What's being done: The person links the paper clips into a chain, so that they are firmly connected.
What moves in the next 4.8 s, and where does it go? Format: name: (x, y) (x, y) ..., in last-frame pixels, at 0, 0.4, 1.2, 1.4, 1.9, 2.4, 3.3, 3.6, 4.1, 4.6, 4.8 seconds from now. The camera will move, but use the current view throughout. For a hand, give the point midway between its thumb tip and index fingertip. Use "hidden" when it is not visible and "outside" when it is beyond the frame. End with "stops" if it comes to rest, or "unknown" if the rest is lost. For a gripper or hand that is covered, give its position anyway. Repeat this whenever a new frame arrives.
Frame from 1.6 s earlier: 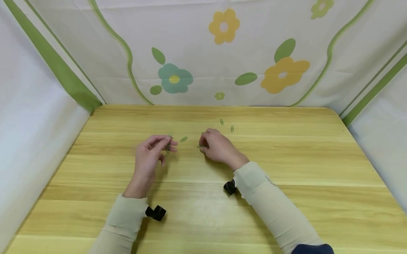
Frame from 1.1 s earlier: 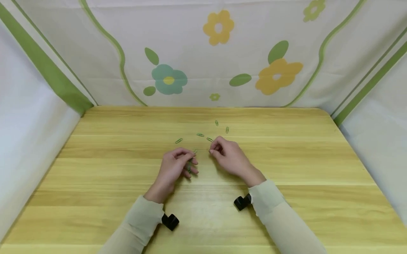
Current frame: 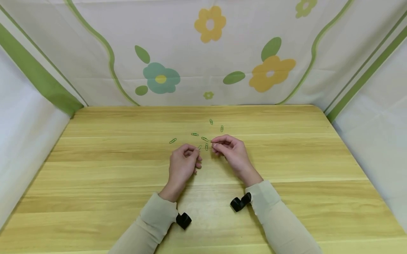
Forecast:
green paper clip chain: (198, 150) (199, 150) (199, 152) (198, 152) (194, 163) (192, 162) (194, 164) (193, 164) (193, 164) (189, 162) (188, 163)
green paper clip: (210, 142) (209, 144) (209, 143) (211, 143) (213, 141) (212, 142) (206, 148) (205, 149) (202, 148) stops
right hand: (212, 144) (212, 146) (212, 143) (213, 141) (215, 140) (214, 141) (207, 148) stops

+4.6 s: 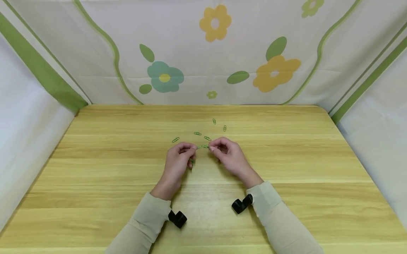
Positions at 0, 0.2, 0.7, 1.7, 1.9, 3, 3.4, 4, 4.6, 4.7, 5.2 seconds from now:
green paper clip: (225, 128) (225, 128) (225, 128) (224, 130) (220, 134) (211, 144) (206, 147) stops
left hand: (197, 148) (196, 149) (202, 149) (203, 151) (201, 150) (201, 150) (203, 152) stops
right hand: (209, 148) (210, 147) (211, 145) (226, 132) (223, 136) (212, 145) (207, 150) (209, 148) stops

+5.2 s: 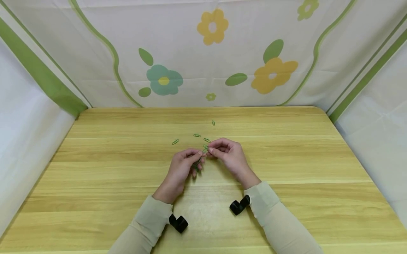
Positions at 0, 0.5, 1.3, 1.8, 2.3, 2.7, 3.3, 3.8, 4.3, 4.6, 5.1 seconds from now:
green paper clip: (206, 148) (206, 147) (207, 152) (205, 154) (198, 146) (197, 145) (201, 147) (202, 148) (203, 149) hidden hidden
green paper clip: (213, 123) (213, 123) (213, 123) (213, 123) (212, 125) (213, 136) (213, 142) (213, 142) (211, 145) (209, 147) (207, 149)
left hand: (203, 155) (201, 152) (204, 154) (203, 155) (197, 149) (196, 149) (200, 151) (200, 152) (201, 152) (202, 154) (204, 156)
right hand: (209, 149) (209, 149) (209, 149) (209, 140) (214, 124) (214, 136) (215, 144) (215, 143) (213, 144) (211, 146) (209, 148)

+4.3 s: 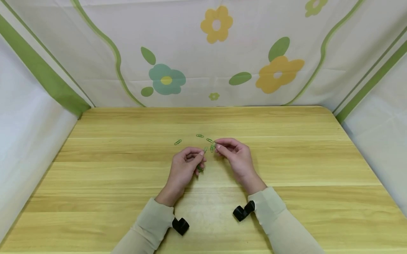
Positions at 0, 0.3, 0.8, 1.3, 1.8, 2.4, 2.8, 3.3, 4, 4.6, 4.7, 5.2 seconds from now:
green paper clip chain: (200, 168) (199, 168) (200, 169) (200, 169) (201, 169) (198, 166) (192, 150) (194, 154) (183, 155) (144, 163) (155, 166) (161, 168)
green paper clip: (214, 146) (212, 148) (210, 150) (209, 151) (209, 152) (208, 149) (205, 151) hidden hidden hidden hidden hidden
left hand: (204, 153) (205, 155) (207, 157) (207, 156) (207, 157) (198, 152) (182, 145) (206, 153) (177, 138) (172, 139) (186, 146) (195, 153)
right hand: (216, 145) (214, 147) (212, 149) (210, 152) (210, 154) (213, 150) (211, 152) (208, 155) (216, 149) (211, 153) stops

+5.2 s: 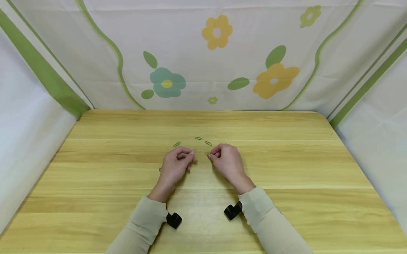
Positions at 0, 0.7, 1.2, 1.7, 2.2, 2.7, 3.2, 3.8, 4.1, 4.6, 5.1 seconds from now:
green paper clip chain: (160, 169) (160, 169) (162, 169) (164, 170) (164, 170) (163, 170) (164, 170) (164, 170) (164, 170) (199, 154) (200, 153)
green paper clip: (207, 155) (209, 146) (205, 147) (201, 152) (201, 152) (201, 150) (206, 150) (204, 154) (203, 152) stops
right hand: (210, 156) (210, 148) (206, 151) (204, 154) (203, 155) (205, 151) (209, 148) (206, 152) (220, 142) (213, 142) (210, 146)

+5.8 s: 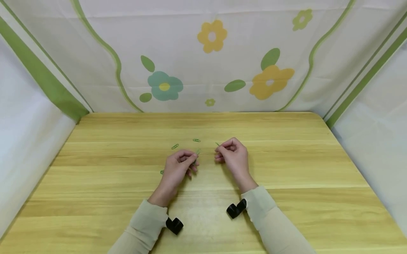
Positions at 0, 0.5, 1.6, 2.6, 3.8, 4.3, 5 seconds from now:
green paper clip: (218, 145) (216, 146) (209, 147) (205, 147) (205, 148) (207, 149) (196, 150)
right hand: (219, 148) (216, 151) (211, 148) (207, 149) (211, 147) (211, 147) (207, 147)

